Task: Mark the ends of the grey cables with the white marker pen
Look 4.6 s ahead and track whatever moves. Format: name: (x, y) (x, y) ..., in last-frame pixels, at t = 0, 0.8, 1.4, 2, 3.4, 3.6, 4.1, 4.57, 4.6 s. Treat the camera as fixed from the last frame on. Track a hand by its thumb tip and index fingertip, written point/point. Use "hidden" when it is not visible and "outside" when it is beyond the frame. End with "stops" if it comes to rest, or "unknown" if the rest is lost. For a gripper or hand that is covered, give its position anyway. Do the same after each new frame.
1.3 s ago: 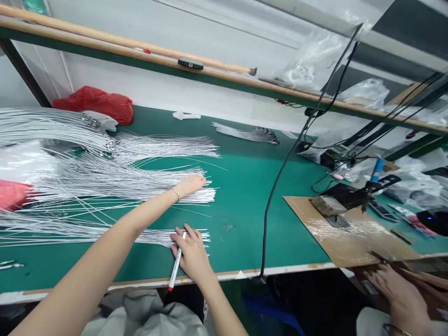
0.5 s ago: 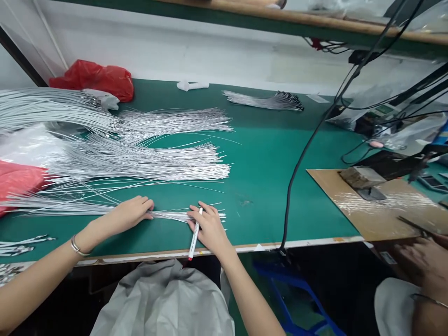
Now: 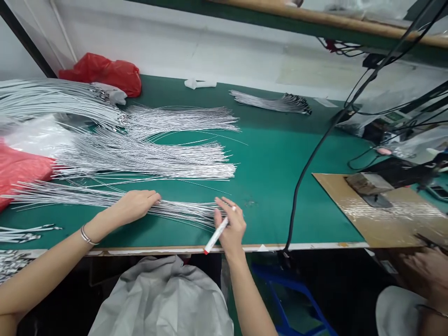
white marker pen with red ends: (216, 235) (260, 238) (286, 293) (266, 291) (262, 288) (261, 287) (258, 281) (240, 287) (240, 287)
small bunch of grey cables: (119, 201) (117, 210) (119, 221) (117, 225) (123, 221) stops
left hand: (154, 200)/(154, 205) (188, 227)/(177, 224) (222, 244)/(211, 251) (224, 250)/(215, 254) (231, 241)/(227, 249) (230, 247)/(224, 252) (229, 243)/(219, 246) (226, 231)/(218, 241) (226, 231)/(218, 241)
right hand: (218, 211)/(216, 203) (254, 198)/(241, 216) (259, 232)/(244, 215) (233, 240)/(233, 258) (232, 237)/(231, 256) (232, 237)/(233, 258) (232, 234)/(229, 247) (228, 239)/(236, 216) (229, 239)/(236, 217)

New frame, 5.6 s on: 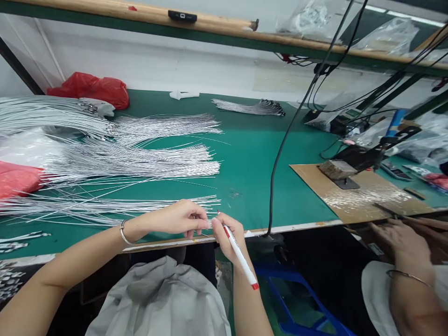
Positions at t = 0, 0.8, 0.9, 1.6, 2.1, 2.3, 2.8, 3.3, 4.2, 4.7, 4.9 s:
white marker pen with red ends: (240, 256) (222, 254) (219, 252) (241, 248) (236, 263) (224, 260) (262, 253) (252, 237) stops
small bunch of grey cables: (112, 211) (125, 206) (126, 206) (127, 205) (129, 204) (131, 203) (132, 206) (144, 208) stops
left hand: (211, 225)/(202, 234) (214, 209)/(206, 220) (214, 208)/(206, 219) (217, 222)/(208, 230) (219, 214)/(208, 225) (220, 213)/(209, 224) (217, 220)/(209, 228) (215, 223)/(209, 231) stops
right hand: (212, 220)/(217, 235) (213, 220)/(219, 200) (212, 220)/(219, 199) (216, 213)/(221, 231) (223, 222)/(224, 203) (220, 222)/(224, 203) (245, 222)/(239, 207) (229, 216)/(226, 227) (227, 216)/(223, 227) stops

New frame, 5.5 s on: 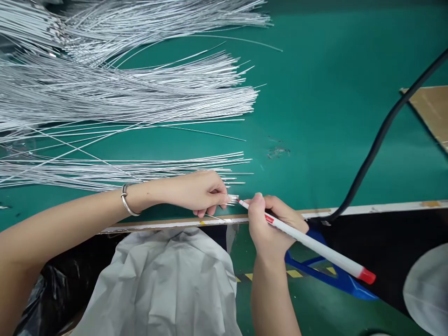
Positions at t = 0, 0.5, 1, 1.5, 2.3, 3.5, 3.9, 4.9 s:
white marker pen with red ends: (307, 241) (307, 240) (308, 240) (307, 240) (309, 241) (301, 237) (320, 242) (317, 247)
right hand: (254, 196)/(248, 214) (254, 196)/(249, 215) (254, 197)/(249, 216) (253, 197)/(249, 216) (253, 198)/(249, 217) (248, 200)/(245, 219) (266, 199)/(267, 203) (266, 202)/(263, 219)

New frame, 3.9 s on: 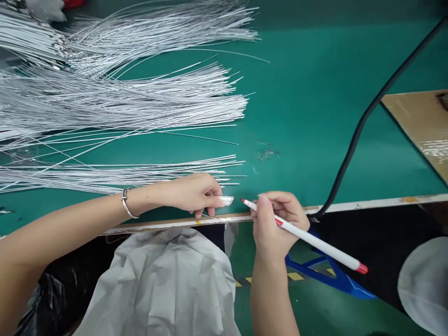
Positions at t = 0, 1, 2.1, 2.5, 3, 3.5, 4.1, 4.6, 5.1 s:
white marker pen with red ends: (305, 235) (303, 240) (293, 239) (290, 238) (302, 240) (304, 241) (306, 240) stops
left hand: (226, 205)/(214, 214) (232, 202)/(220, 208) (235, 206)/(220, 206) (233, 204)/(219, 206) (232, 202)/(221, 202) stops
right hand: (257, 198)/(257, 202) (256, 201)/(254, 217) (247, 200)/(248, 218) (246, 200)/(246, 216) (257, 199)/(254, 216) (259, 199)/(255, 215) (261, 199)/(256, 213) stops

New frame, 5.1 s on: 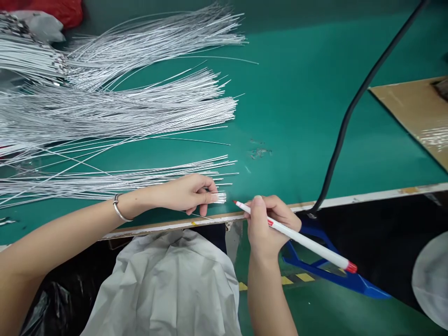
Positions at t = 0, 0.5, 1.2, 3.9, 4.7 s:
white marker pen with red ends: (295, 236) (299, 234) (300, 233) (167, 203) (164, 206)
small bunch of grey cables: (109, 194) (107, 194) (107, 194) hidden outside
loose bunch of grey cables: (118, 182) (118, 182) (118, 182) (64, 188) (65, 185)
right hand: (253, 198)/(247, 211) (261, 196)/(253, 213) (263, 196)/(256, 213) (154, 187)/(145, 181) (156, 186)/(142, 183)

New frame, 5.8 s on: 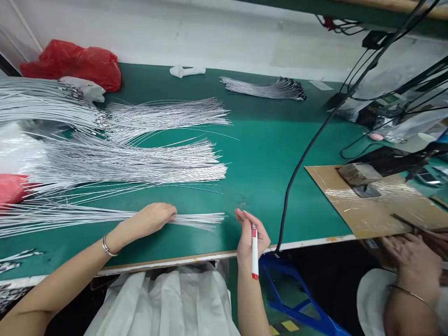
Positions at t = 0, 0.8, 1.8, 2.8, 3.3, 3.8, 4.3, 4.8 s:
white marker pen with red ends: (255, 251) (260, 240) (234, 227) (247, 246) (237, 256) (250, 257) (256, 262) (256, 262)
loose bunch of grey cables: (112, 216) (106, 218) (106, 224) (110, 224) (111, 223) stops
left hand: (175, 216)/(170, 221) (173, 226)/(168, 226) (198, 221)/(187, 226) (208, 221)/(204, 226) (215, 214)/(211, 223) (221, 225)/(212, 235) (225, 232)/(217, 238) (227, 229)/(216, 235)
right hand: (245, 219)/(242, 214) (244, 209)/(243, 201) (218, 196)/(213, 187) (226, 213)/(220, 219) (226, 221)/(228, 205) (224, 218)/(225, 237) (225, 226)/(227, 242) (225, 223)/(228, 241)

